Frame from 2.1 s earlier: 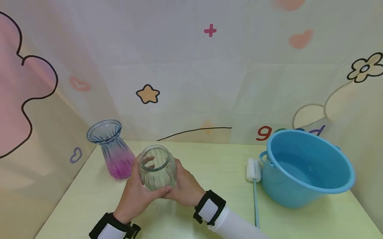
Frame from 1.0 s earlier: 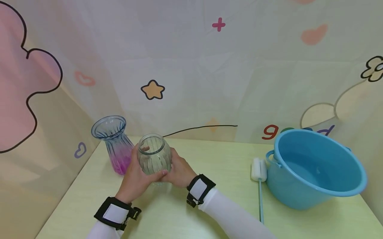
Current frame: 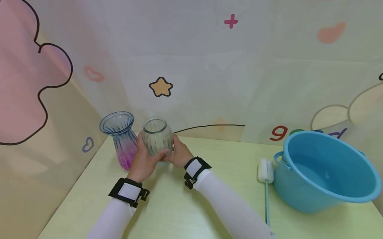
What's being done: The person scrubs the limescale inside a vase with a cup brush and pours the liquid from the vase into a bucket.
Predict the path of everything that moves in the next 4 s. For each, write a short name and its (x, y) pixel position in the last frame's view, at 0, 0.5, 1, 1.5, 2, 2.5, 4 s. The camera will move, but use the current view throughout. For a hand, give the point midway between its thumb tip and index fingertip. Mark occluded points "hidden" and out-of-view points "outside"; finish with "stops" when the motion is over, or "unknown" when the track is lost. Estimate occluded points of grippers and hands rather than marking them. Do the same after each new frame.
left hand: (161, 137) (158, 136) (156, 137) (159, 152) (142, 167) (121, 153) (135, 143)
right hand: (168, 144) (168, 140) (167, 138) (170, 145) (157, 158) (136, 150) (136, 150)

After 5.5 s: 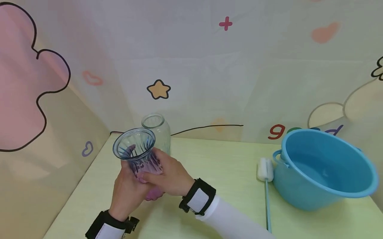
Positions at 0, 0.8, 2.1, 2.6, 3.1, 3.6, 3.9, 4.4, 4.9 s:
blue and pink glass vase: (142, 165) (176, 166) (219, 170) stops
left hand: (151, 160) (184, 160) (224, 162) (227, 161) (225, 167) stops
right hand: (148, 159) (176, 161) (215, 161) (218, 161) (218, 161) (218, 161) (219, 162) (219, 161) (224, 161)

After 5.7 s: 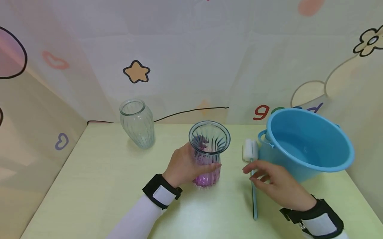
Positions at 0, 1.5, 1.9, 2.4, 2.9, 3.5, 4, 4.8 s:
sponge cup brush with light blue handle: (253, 175) (247, 178) (246, 167) (246, 162) (240, 160) (241, 150) (265, 136) (274, 123)
right hand: (245, 172) (248, 199) (247, 188) (253, 168) (265, 158) (280, 155) (315, 142) (367, 129)

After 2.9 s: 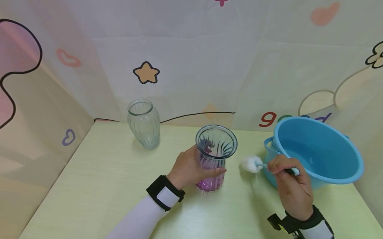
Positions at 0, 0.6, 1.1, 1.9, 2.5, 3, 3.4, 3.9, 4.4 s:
sponge cup brush with light blue handle: (269, 167) (270, 157) (285, 143) (291, 130) (253, 141) (244, 142) (239, 139) (237, 138) (234, 136)
right hand: (273, 165) (290, 163) (327, 151) outside (306, 143) (286, 135) (276, 125) (272, 121) (265, 112)

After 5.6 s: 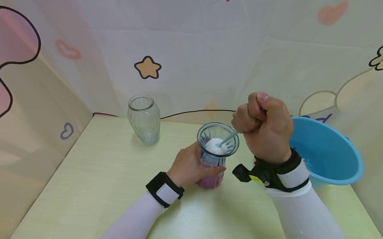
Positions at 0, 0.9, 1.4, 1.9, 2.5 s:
sponge cup brush with light blue handle: (234, 134) (223, 146) (223, 147) (226, 146) (224, 151)
right hand: (259, 110) (234, 123) (240, 123) (243, 126) (240, 128)

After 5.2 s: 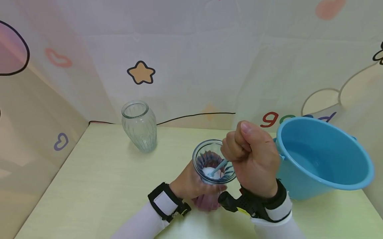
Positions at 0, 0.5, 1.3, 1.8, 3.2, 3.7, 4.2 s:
sponge cup brush with light blue handle: (225, 163) (221, 163) (230, 159) (236, 157) (222, 165) (224, 164) (230, 163)
right hand: (246, 137) (233, 137) (252, 133) (269, 132) (226, 142) (227, 142) (242, 139)

